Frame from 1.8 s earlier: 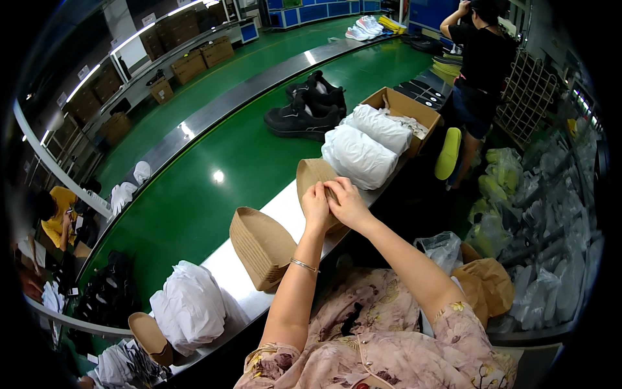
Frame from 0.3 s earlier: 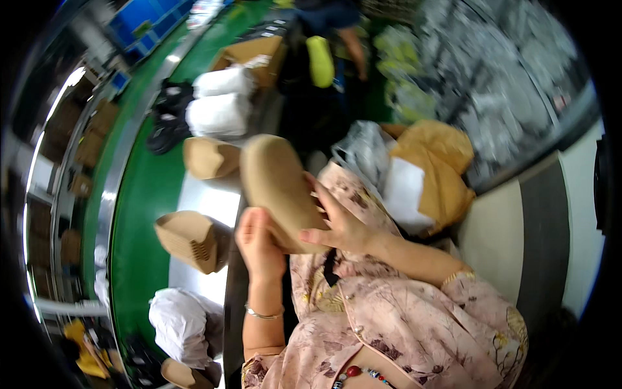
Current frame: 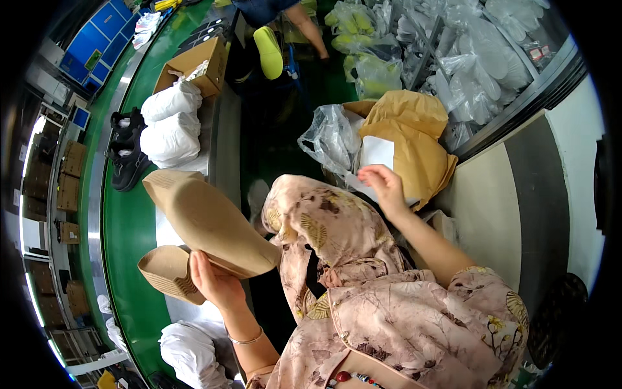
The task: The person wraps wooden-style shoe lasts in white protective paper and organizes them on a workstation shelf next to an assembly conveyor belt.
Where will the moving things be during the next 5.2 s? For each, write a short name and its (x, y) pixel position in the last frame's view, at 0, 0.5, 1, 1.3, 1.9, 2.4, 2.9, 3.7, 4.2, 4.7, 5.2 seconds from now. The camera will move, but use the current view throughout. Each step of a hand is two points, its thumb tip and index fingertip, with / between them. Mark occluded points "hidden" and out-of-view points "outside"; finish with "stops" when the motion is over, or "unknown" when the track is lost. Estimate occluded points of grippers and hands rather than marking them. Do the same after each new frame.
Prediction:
brown cardboard shoe form: (220, 227) (276, 199) (283, 188) (282, 192) (304, 180) (291, 179) (283, 184) (278, 189) (236, 169) stops
white wrapping paper sheet: (377, 158) (377, 158) (374, 160) (373, 162) (361, 163) (254, 196) (247, 210) (289, 188) (233, 176) (229, 179) (269, 191)
left hand: (198, 252)/(207, 249) (264, 210)/(272, 210) (270, 195)/(281, 196) (270, 197)/(280, 197) (287, 185)/(296, 181) (293, 199)/(306, 191) (293, 203)/(295, 194) (275, 201)/(279, 197) (271, 199)/(267, 188) (268, 196)/(261, 186) (265, 192)/(259, 182)
right hand: (364, 177)/(359, 175) (366, 188)/(369, 192) (369, 197)/(371, 198) (371, 187)/(373, 187) (381, 160)/(380, 162) (320, 240)/(311, 230) (316, 255)/(310, 251) (316, 157)/(309, 142) (235, 166)/(228, 161) (244, 177)/(230, 144) (270, 163)/(275, 146)

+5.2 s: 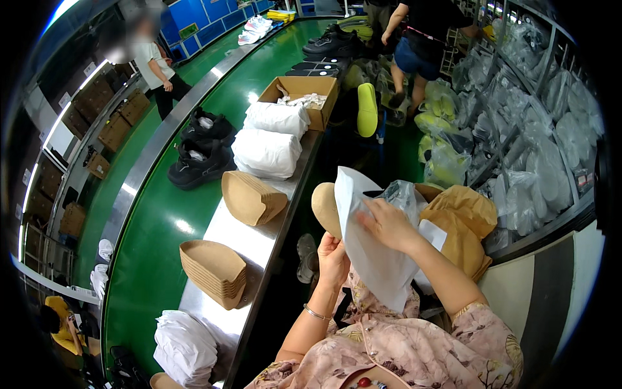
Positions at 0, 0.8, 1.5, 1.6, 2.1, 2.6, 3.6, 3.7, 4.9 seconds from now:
white wrapping paper sheet: (374, 243) (360, 211) (367, 254) (367, 256) (408, 231) (398, 227) (357, 243) (358, 244) (335, 217)
left hand: (347, 239)/(345, 228) (351, 240)/(349, 232) (347, 237)/(356, 232) (348, 241)/(352, 233) (348, 207)/(340, 203) (320, 207)/(319, 202) (329, 245)/(342, 223) (324, 246)/(343, 224) (303, 205)/(335, 199)
right hand: (362, 216)/(367, 202) (346, 222)/(325, 204) (343, 241)/(342, 192) (345, 237)/(348, 192) (361, 227)/(349, 198) (369, 221)/(366, 182) (381, 214)/(369, 220) (381, 215)/(367, 220) (384, 247)/(369, 201)

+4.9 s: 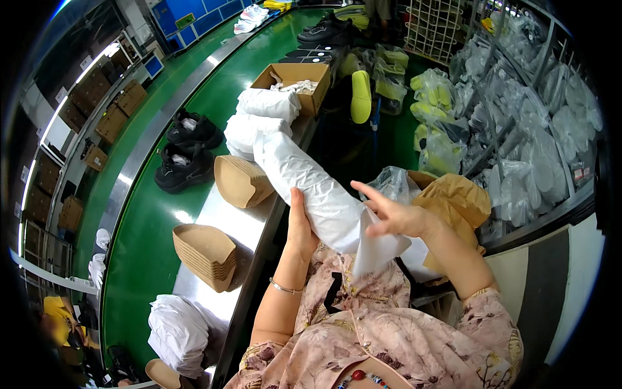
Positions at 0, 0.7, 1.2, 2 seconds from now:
white wrapping paper sheet: (321, 198) (312, 181) (302, 178) (319, 183)
left hand: (289, 186)/(322, 181) (280, 183)/(310, 161) (276, 184)/(315, 159) (314, 206)/(328, 179)
right hand: (368, 228)/(356, 184) (359, 202)/(364, 196) (349, 196)/(355, 187) (368, 190)/(352, 188)

